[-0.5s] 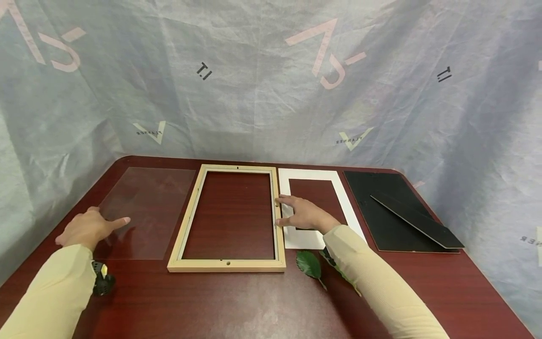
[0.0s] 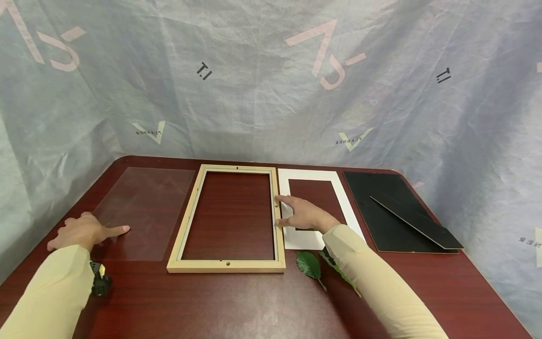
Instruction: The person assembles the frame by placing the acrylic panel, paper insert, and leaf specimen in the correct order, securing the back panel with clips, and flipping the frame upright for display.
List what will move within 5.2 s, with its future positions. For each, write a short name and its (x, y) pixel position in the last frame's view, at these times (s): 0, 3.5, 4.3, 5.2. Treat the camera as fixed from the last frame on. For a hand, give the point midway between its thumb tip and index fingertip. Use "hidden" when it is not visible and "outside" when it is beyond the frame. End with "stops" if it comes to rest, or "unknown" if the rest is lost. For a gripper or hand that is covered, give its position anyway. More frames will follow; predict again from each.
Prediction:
clear acrylic panel: (142, 211) (176, 195) (218, 201) (232, 206)
left hand: (106, 225) (140, 191) (184, 203) (196, 212)

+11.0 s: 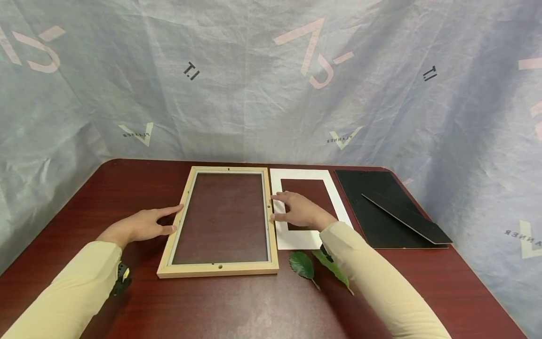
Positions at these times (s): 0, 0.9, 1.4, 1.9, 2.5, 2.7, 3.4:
right hand: (275, 206) (328, 193) (342, 201) (345, 209) (345, 213) (346, 217) unknown

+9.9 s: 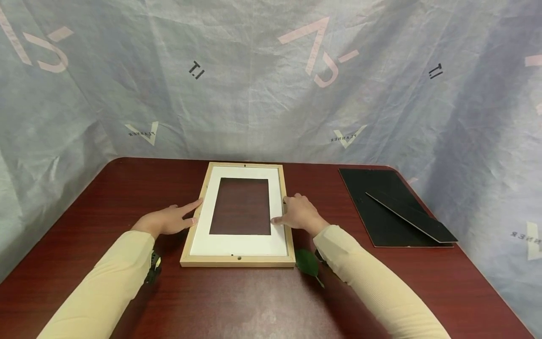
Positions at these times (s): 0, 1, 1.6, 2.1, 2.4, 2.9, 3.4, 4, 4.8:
oval dark green leaf: (307, 263) (307, 263) (307, 263) (307, 263) (307, 263) (307, 263) (307, 263) (308, 260) (310, 227)
right hand: (281, 210) (303, 200) (320, 223) (323, 246) (321, 258) (318, 267) (320, 279) (324, 279) (324, 246)

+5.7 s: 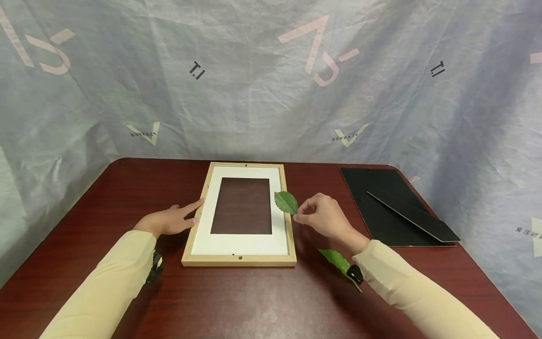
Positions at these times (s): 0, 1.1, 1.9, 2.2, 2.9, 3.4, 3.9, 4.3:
oval dark green leaf: (286, 202) (269, 193) (248, 190) (239, 190) (231, 191) stops
right hand: (300, 219) (285, 207) (261, 202) (253, 202) (247, 199) (245, 200) (245, 194) (253, 185)

